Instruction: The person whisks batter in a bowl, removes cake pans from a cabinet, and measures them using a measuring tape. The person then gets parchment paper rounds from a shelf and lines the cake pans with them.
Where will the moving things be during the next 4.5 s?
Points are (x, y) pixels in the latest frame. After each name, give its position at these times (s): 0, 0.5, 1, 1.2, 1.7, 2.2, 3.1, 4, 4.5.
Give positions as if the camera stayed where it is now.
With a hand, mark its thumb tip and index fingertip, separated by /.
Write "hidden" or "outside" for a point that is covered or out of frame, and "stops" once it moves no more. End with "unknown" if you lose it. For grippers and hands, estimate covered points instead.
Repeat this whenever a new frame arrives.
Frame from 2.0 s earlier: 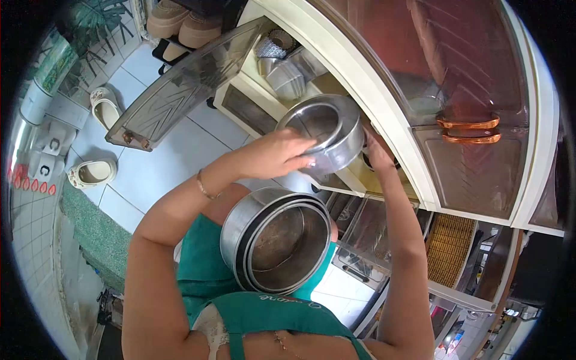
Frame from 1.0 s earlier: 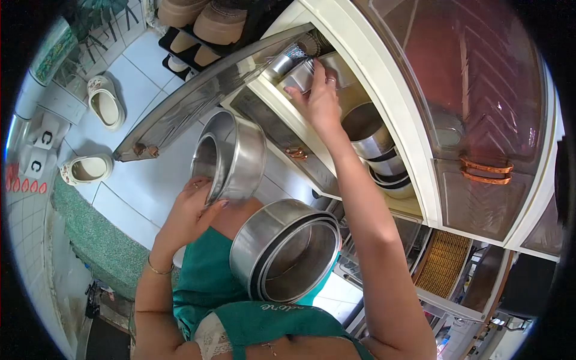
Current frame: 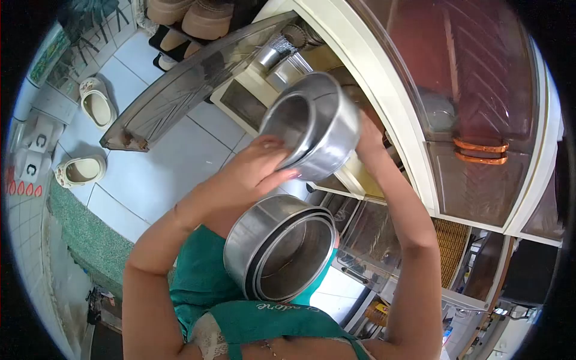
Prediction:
round aluminium cake pan: (317, 126) (351, 117) (347, 93) (348, 111) (348, 111) (347, 116) (339, 124) (282, 147) (300, 143)
smaller round aluminium cake pan: (290, 128) (337, 98) (335, 84) (330, 86) (343, 99) (343, 99) (313, 90) (265, 112) (278, 127)
small deep metal cake pan: (369, 137) (369, 137) (369, 137) (369, 137) (369, 137) (369, 137) hidden (350, 111) (366, 150)
left hand: (293, 174)/(294, 158) (349, 125)/(342, 104) (340, 81)/(338, 63) (346, 84)/(323, 58) (323, 219)/(331, 191) (346, 108)/(337, 99) (298, 96)/(312, 98) (229, 125)/(250, 126) (271, 162)/(268, 146)
right hand: (343, 117)/(346, 105) (339, 119)/(340, 104) (333, 123)/(335, 112) (315, 169)/(313, 156) (381, 243)/(384, 235) (369, 243)/(389, 232) (348, 156)/(378, 144) (347, 115)/(365, 109) (346, 175)/(393, 166)

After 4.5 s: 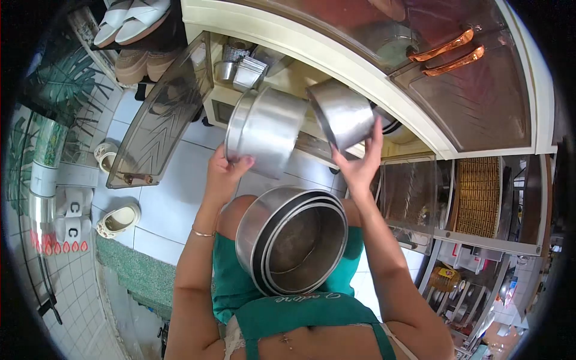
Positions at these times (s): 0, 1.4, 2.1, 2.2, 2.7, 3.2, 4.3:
stack of nested round cake pans: (292, 241) (292, 241) (292, 241) (292, 241) (292, 241) (292, 241) (336, 214)
round aluminium cake pan: (273, 131) (307, 131) (287, 125) (288, 134) (435, 229) (400, 205) (166, 269)
smaller round aluminium cake pan: (240, 126) (265, 120) (226, 115) (214, 117) (304, 89) (316, 87) (312, 87)
smoky translucent cabinet door: (160, 115) (160, 115) (160, 115) (160, 115) (160, 115) (160, 115) (236, 124)
left hand: (252, 157)/(247, 145) (278, 163)/(272, 148) (210, 146)/(222, 134) (199, 147)/(208, 132) (294, 92)/(294, 87) (315, 84)/(305, 69) (215, 220)/(198, 213)
right hand: (335, 145)/(379, 118) (345, 142)/(351, 106) (300, 175)/(338, 85) (305, 197)/(340, 86) (419, 301)/(458, 191) (402, 243)/(391, 167) (340, 189)/(339, 170)

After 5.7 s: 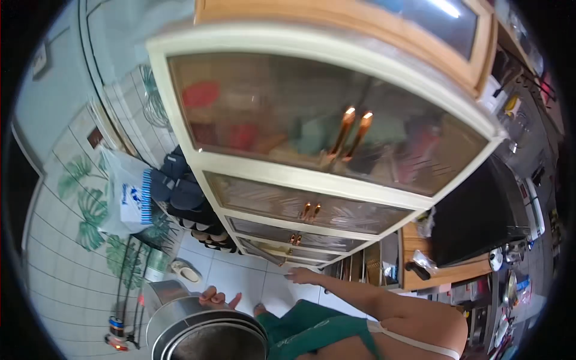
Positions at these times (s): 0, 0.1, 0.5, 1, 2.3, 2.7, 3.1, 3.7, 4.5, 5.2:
stack of nested round cake pans: (209, 335) (189, 344) (135, 328) (123, 322) hidden (155, 326) (159, 329) (472, 342) (488, 354) hidden
round aluminium cake pan: (167, 297) (141, 297) (95, 266) (91, 258) hidden hidden (126, 241) (495, 267) (496, 294) (501, 323)
smoky translucent cabinet door: (309, 262) (338, 262) (338, 262) (338, 262) hidden hidden hidden hidden hidden hidden
wooden bread box door with window: (378, 22) (378, 22) outside (352, 42) (473, 33) hidden (455, 5) hidden hidden hidden
left hand: (220, 294)/(221, 296) (199, 294)/(200, 297) (142, 272)/(145, 275) (136, 261)/(140, 266) (207, 197)/(212, 205) (236, 202)/(242, 211) (271, 206)/(277, 216) (489, 284)/(488, 293) (494, 303)/(492, 305) (507, 319)/(503, 318)
right hand: (290, 281)/(288, 274) (283, 285)/(275, 276) outside (378, 33)/(409, 19) (454, 70)/(439, 33) unknown

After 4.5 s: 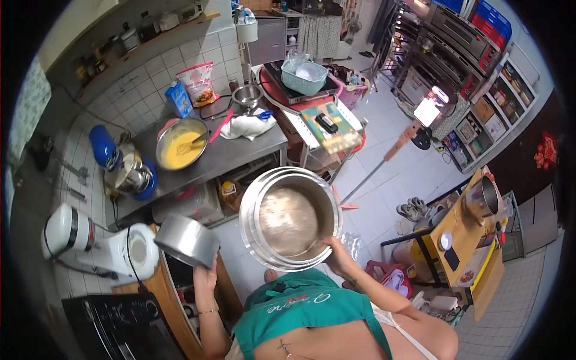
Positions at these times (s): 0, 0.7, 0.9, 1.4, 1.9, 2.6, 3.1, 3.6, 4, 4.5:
stack of nested round cake pans: (291, 219) (310, 129) (299, 129) (276, 147) (270, 137) (270, 137) hidden hidden hidden hidden
round aluminium cake pan: (187, 240) (232, 157) (231, 162) (225, 152) (219, 142) hidden hidden hidden hidden hidden
left hand: (200, 255)/(204, 248) (224, 163)/(223, 165) (217, 167)/(217, 172) (208, 155)/(209, 162) (226, 166)/(228, 173) (352, 220)/(338, 221) (513, 118)/(524, 121) (505, 90)/(513, 94) unknown
right hand: (325, 240)/(316, 240) (335, 133)/(336, 132) (322, 131)/(321, 133) (289, 146)/(294, 150) (293, 157)/(297, 165) (355, 274)/(356, 279) (436, 206)/(434, 204) (451, 151)/(448, 153) (453, 146)/(450, 148) (520, 105)/(525, 105)

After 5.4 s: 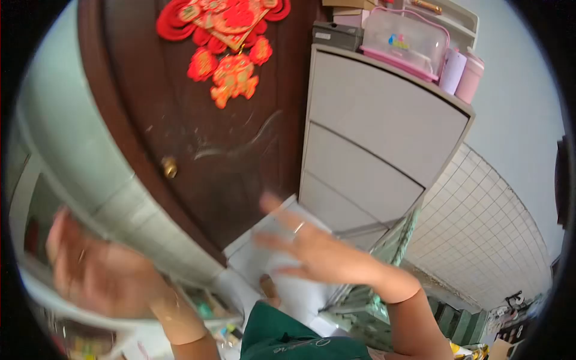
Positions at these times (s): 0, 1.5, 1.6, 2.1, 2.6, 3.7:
left hand: (107, 202)/(93, 165) (155, 165)/(153, 172) (145, 163)/(143, 169) (106, 168)/(106, 174) (85, 190)/(86, 194) (75, 192)/(79, 192)
right hand: (287, 269)/(266, 239) (160, 142)/(156, 146) (152, 144)/(148, 147) (102, 156)/(101, 160) (76, 183)/(74, 189) (32, 172)/(34, 173)

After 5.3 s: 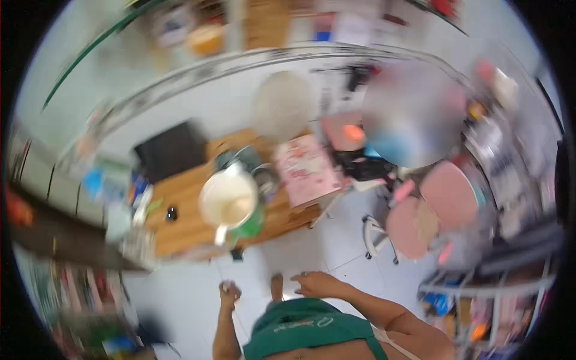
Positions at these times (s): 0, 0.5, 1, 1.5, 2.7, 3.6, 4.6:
dark brown wooden room door: (63, 236) (63, 236) (45, 200) (28, 217) hidden hidden hidden
yellow measuring tape: hidden (142, 340) (49, 203) (44, 230) (68, 139) (112, 79) (179, 25)
left hand: (231, 284)/(231, 282) (154, 341)/(136, 333) (98, 334)/(92, 328) (94, 271)/(90, 266) (70, 151)/(73, 152) (113, 78)/(115, 78) (177, 26)/(178, 26)
right hand: (298, 292)/(291, 281) (135, 341)/(132, 334) (45, 207)/(47, 190) (49, 235)/(39, 226) (67, 143)/(67, 138) (108, 82)/(115, 74) (178, 25)/(179, 26)

